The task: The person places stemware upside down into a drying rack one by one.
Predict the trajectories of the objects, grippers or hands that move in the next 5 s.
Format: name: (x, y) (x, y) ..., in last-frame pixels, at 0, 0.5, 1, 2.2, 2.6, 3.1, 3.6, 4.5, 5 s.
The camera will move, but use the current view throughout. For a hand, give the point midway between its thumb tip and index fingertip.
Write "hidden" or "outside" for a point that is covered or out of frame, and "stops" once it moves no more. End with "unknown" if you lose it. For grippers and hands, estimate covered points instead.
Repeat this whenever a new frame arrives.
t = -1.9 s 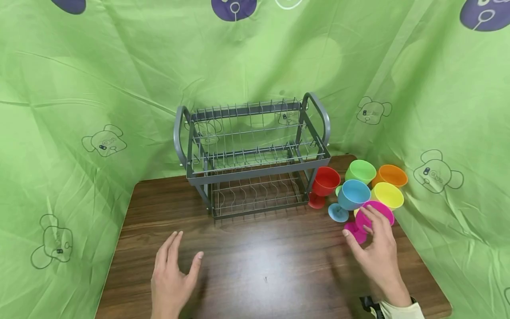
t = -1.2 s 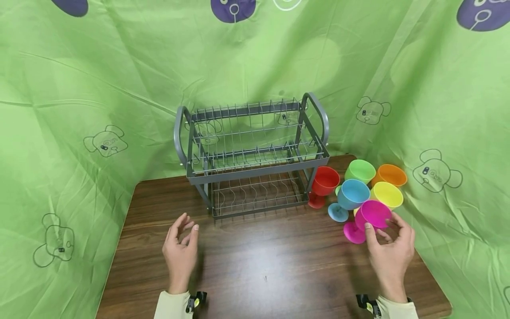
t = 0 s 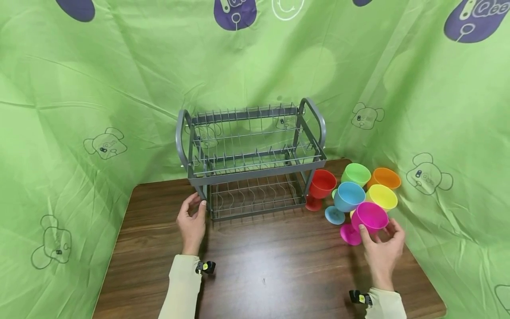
pink plastic goblet: (367, 222) (366, 221) (366, 220) (371, 225) (351, 224) (325, 225) (303, 228) (271, 252) (270, 255)
left hand: (198, 199) (199, 199) (199, 199) (200, 200) (200, 200) (201, 204) (209, 220) (256, 255) (259, 261)
right hand: (377, 224) (376, 224) (374, 224) (381, 230) (361, 229) (332, 227) (307, 232) (272, 256) (266, 261)

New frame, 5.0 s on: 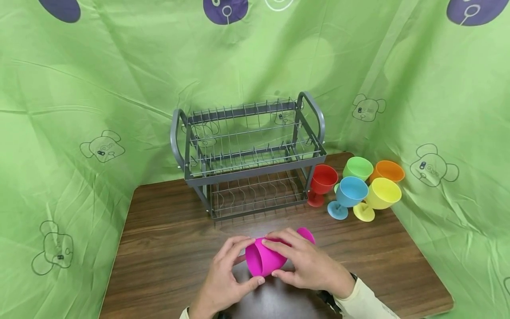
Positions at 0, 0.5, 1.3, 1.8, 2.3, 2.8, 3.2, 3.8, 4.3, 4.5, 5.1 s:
pink plastic goblet: (270, 255) (270, 255) (265, 243) (265, 238) (272, 242) (277, 246) (275, 243) (278, 226) (276, 199) (271, 188) (242, 144)
left hand: (259, 262) (257, 264) (248, 257) (244, 256) (251, 262) (255, 265) (250, 260) (217, 234) (202, 216) (198, 210) (199, 203)
right hand: (266, 261) (266, 262) (276, 250) (281, 245) (285, 242) (288, 244) (285, 240) (288, 224) (285, 200) (279, 186) (244, 140)

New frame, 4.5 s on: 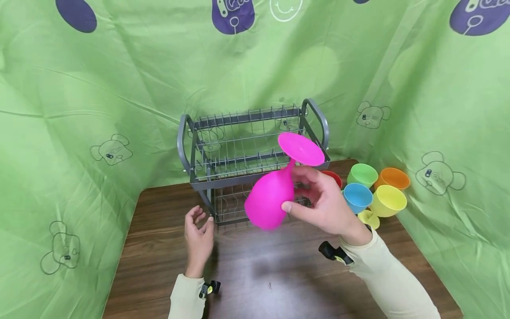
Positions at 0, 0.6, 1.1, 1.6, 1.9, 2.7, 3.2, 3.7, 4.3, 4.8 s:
pink plastic goblet: (275, 191) (246, 148) (218, 126) (207, 128) (206, 131) (210, 135) stops
left hand: (203, 213) (204, 206) stops
right hand: (282, 190) (249, 144) (218, 120) (203, 122) (203, 127) (208, 129) (214, 126) (230, 134) (286, 193) (338, 212)

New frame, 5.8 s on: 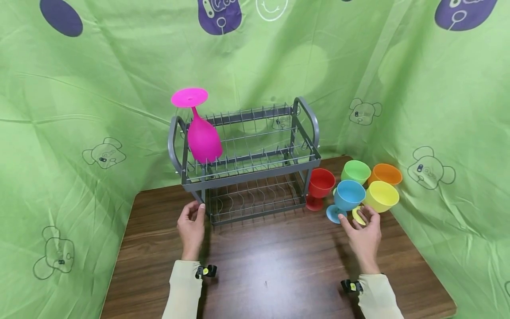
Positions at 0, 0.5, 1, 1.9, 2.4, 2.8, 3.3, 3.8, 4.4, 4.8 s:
blue plastic goblet: (347, 198) (348, 197) (343, 195) (330, 200) (310, 203) (284, 219) (265, 241) (258, 255) stops
left hand: (198, 205) (198, 204) (199, 204) (196, 205) (203, 216) (222, 230) (244, 243) (253, 254) (257, 258) (256, 258)
right hand: (354, 211) (352, 201) (351, 198) (345, 204) (328, 211) (300, 227) (274, 246) (262, 261) stops

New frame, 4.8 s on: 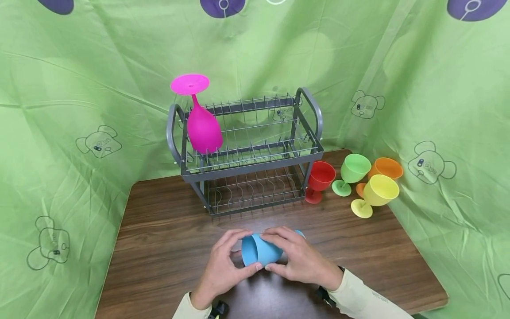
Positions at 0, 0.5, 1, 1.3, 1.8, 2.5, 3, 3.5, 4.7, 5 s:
blue plastic goblet: (264, 250) (262, 242) (262, 234) (263, 232) (266, 231) (272, 238) (271, 235) (273, 222) (267, 121) (252, 109)
left hand: (257, 251) (249, 246) (244, 242) (243, 241) (244, 243) (247, 249) (244, 246) (225, 236) (198, 207) (197, 203)
right hand: (262, 255) (267, 251) (273, 248) (276, 247) (279, 242) (279, 240) (279, 237) (282, 222) (272, 117) (254, 105)

